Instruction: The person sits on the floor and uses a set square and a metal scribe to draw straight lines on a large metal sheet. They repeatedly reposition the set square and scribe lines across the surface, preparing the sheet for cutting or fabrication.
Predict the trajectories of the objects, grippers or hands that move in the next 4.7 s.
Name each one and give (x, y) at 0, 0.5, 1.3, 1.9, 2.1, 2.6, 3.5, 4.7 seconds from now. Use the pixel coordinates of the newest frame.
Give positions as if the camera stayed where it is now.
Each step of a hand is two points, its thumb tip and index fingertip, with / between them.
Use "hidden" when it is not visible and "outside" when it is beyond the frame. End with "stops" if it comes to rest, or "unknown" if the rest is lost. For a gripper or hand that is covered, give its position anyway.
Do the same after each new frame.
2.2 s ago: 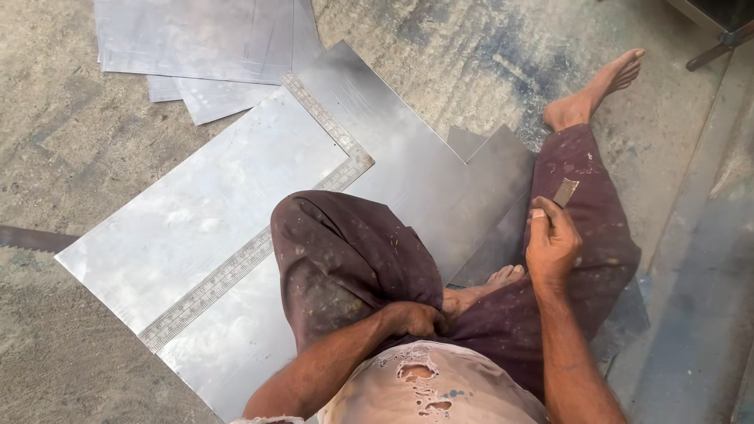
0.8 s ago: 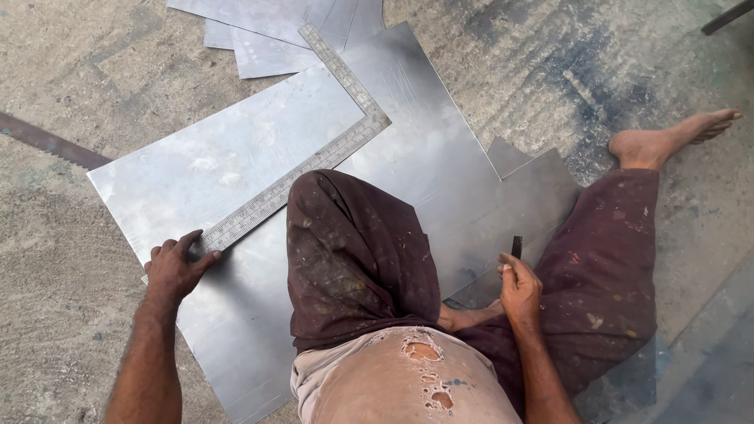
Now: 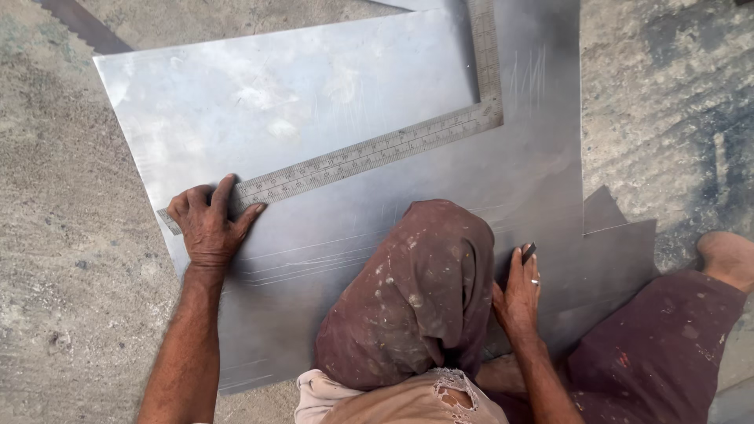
L-shaped steel set square: (383, 150) (382, 144) (393, 158) (416, 192) (417, 193) (425, 200) (436, 195) (441, 195)
small flat dark metal scribe: (527, 253) (528, 238) (495, 113) (490, 143) (488, 143) (485, 159) (479, 154) (486, 156)
left hand: (264, 214)/(233, 182) (266, 209)/(233, 177) (267, 217)/(247, 187) (278, 232)/(257, 203) (279, 235)/(258, 205) (274, 240)/(254, 211) (391, 218)/(398, 184) (394, 217)/(402, 184)
right hand: (487, 281)/(520, 249) (491, 270)/(522, 238) (477, 167)/(488, 120) (470, 189)/(483, 156) (474, 187)/(482, 155) (483, 200)/(482, 172) (484, 197)/(485, 172) (488, 199)/(492, 178)

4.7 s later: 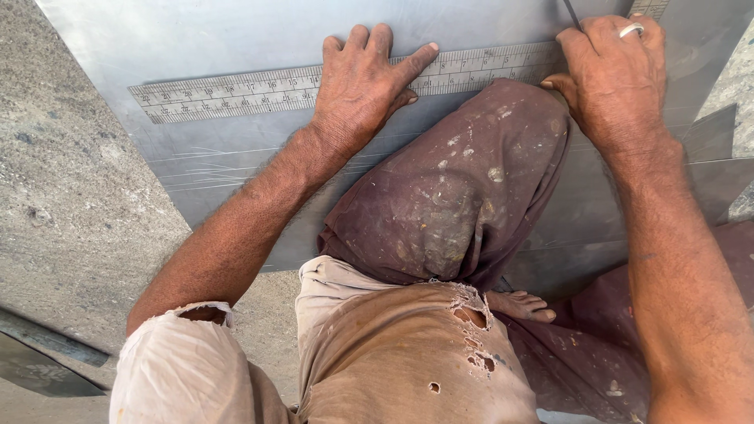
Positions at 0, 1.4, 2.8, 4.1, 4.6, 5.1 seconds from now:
L-shaped steel set square: (483, 67) (471, 61) (472, 62) (494, 59) stops
small flat dark metal scribe: (573, 14) (618, 134) (581, 149) (630, 105) (627, 85) (637, 70)
left hand: (413, 97)/(434, 48) (401, 98)/(418, 52) (390, 102)/(404, 49) (400, 104)/(416, 49) stops
right hand: (551, 86)/(571, 54) (603, 149)/(610, 146) (574, 181)/(599, 146) (613, 130)/(657, 91) (615, 115)/(653, 74) (625, 116)/(658, 71)

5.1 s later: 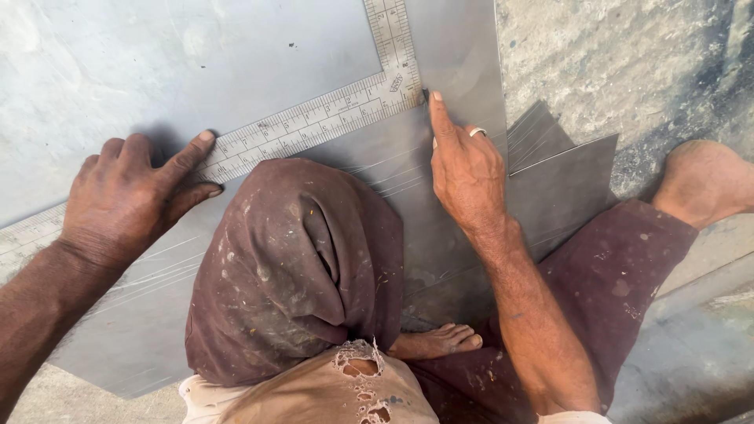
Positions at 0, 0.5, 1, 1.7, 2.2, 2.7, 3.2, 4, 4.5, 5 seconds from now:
L-shaped steel set square: (300, 125) (306, 123) (310, 122) (308, 121) (307, 122) (312, 118) (313, 116) (315, 118) (315, 117) (213, 113)
small flat dark metal scribe: (428, 104) (442, 177) (455, 165) (450, 117) (441, 109) (452, 178) (460, 165) (448, 107) (454, 129) (455, 246)
left hand: (211, 200)/(209, 142) (215, 197)/(211, 142) (217, 196)/(213, 139) (217, 195)/(211, 137) (215, 196)/(214, 137) (222, 194)/(218, 137) (222, 193)/(218, 135) (224, 190)/(221, 132) (224, 193)/(222, 136) (208, 191)/(163, 126)
right hand: (442, 146)/(443, 101) (453, 206)/(452, 171) (455, 189)/(467, 149) (454, 147)/(463, 103) (451, 141)/(456, 97) (461, 204)/(462, 169) (462, 189)/(470, 150) (460, 141)/(463, 100) (464, 160)/(463, 119) (447, 262)/(459, 238)

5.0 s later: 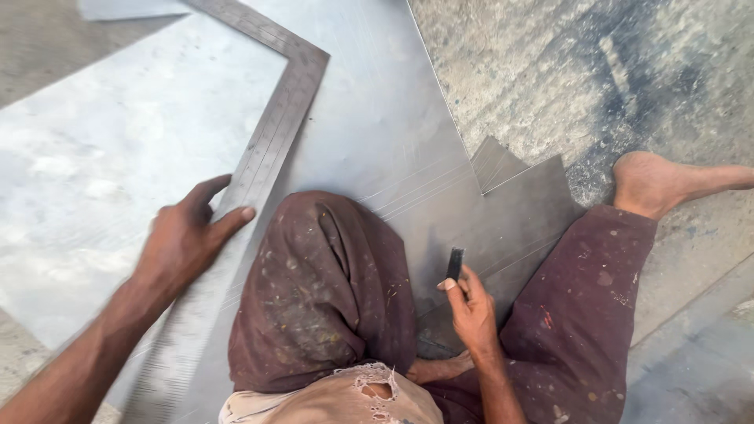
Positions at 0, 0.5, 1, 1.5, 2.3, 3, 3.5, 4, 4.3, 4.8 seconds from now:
L-shaped steel set square: (257, 171) (376, 130) (379, 154) (379, 154) (379, 154) (379, 154) (369, 121) (366, 116) (351, 119) (358, 110)
small flat dark metal scribe: (454, 266) (543, 311) (464, 271) (445, 266) (445, 265) (453, 276) (461, 272) (465, 280) (462, 287) (465, 276)
large silver metal sheet: (253, 177) (253, 177) (240, 159) (238, 166) (242, 193) (232, 221) stops
left hand: (252, 216)/(224, 180) (314, 151)/(302, 119) (148, 360)/(99, 373) (149, 373)/(97, 383) (147, 414)/(147, 420) (120, 352)/(88, 347) (276, 75)/(263, 43) (293, 16)/outside (276, 27)/outside (296, 30)/(274, 0)
right hand: (448, 280)/(457, 261) (522, 313)/(522, 306) (467, 279)/(470, 274) (448, 275)/(453, 275) (448, 271)/(454, 270) (445, 293)/(449, 274) (430, 290)/(452, 270) (433, 299)/(454, 280) (433, 305)/(450, 286) (433, 292)/(452, 271)

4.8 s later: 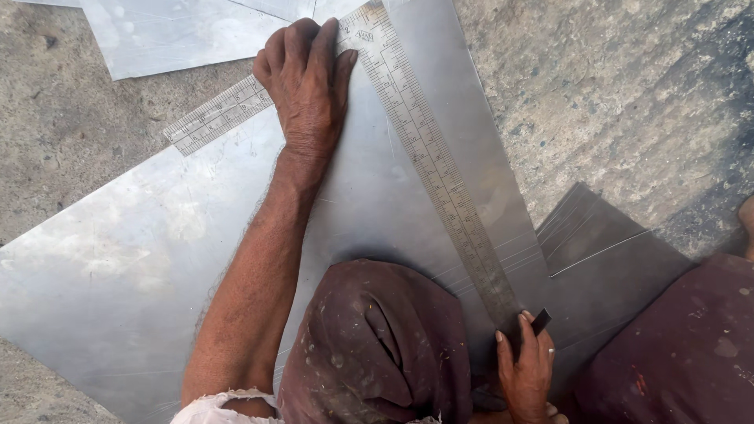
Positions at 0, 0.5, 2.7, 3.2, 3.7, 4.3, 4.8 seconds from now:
L-shaped steel set square: (430, 153) (421, 146) (454, 212) (455, 209) (437, 172) (427, 150) (429, 148)
small flat dark metal scribe: (538, 323) (541, 325) (520, 309) (525, 306) stops
left hand: (355, 53)/(330, 21) (340, 64)/(323, 29) unknown
right hand: (500, 336)/(523, 316) (493, 338)/(521, 319) (478, 322)/(503, 303) (479, 320)/(504, 302) (485, 316)/(504, 299) stops

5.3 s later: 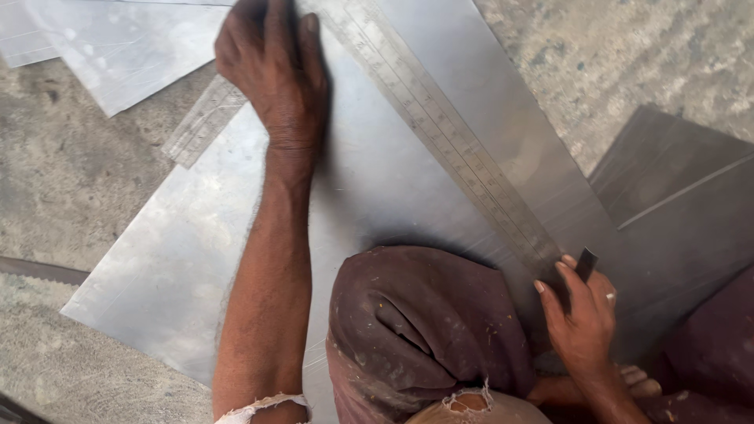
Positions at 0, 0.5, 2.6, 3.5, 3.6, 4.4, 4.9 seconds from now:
L-shaped steel set square: (424, 112) (430, 137) (440, 129) (477, 122) (475, 119) (456, 117) (452, 126)
small flat dark metal scribe: (584, 266) (572, 269) (589, 259) outside outside (436, 35) (601, 249)
left hand: (308, 18)/outside (275, 29)/(263, 8) unknown
right hand: (539, 285)/(559, 265) (530, 289)/(552, 268) (546, 286)/(570, 260) (443, 7)/outside outside (478, 82)/(457, 32) (597, 272)/(613, 240)

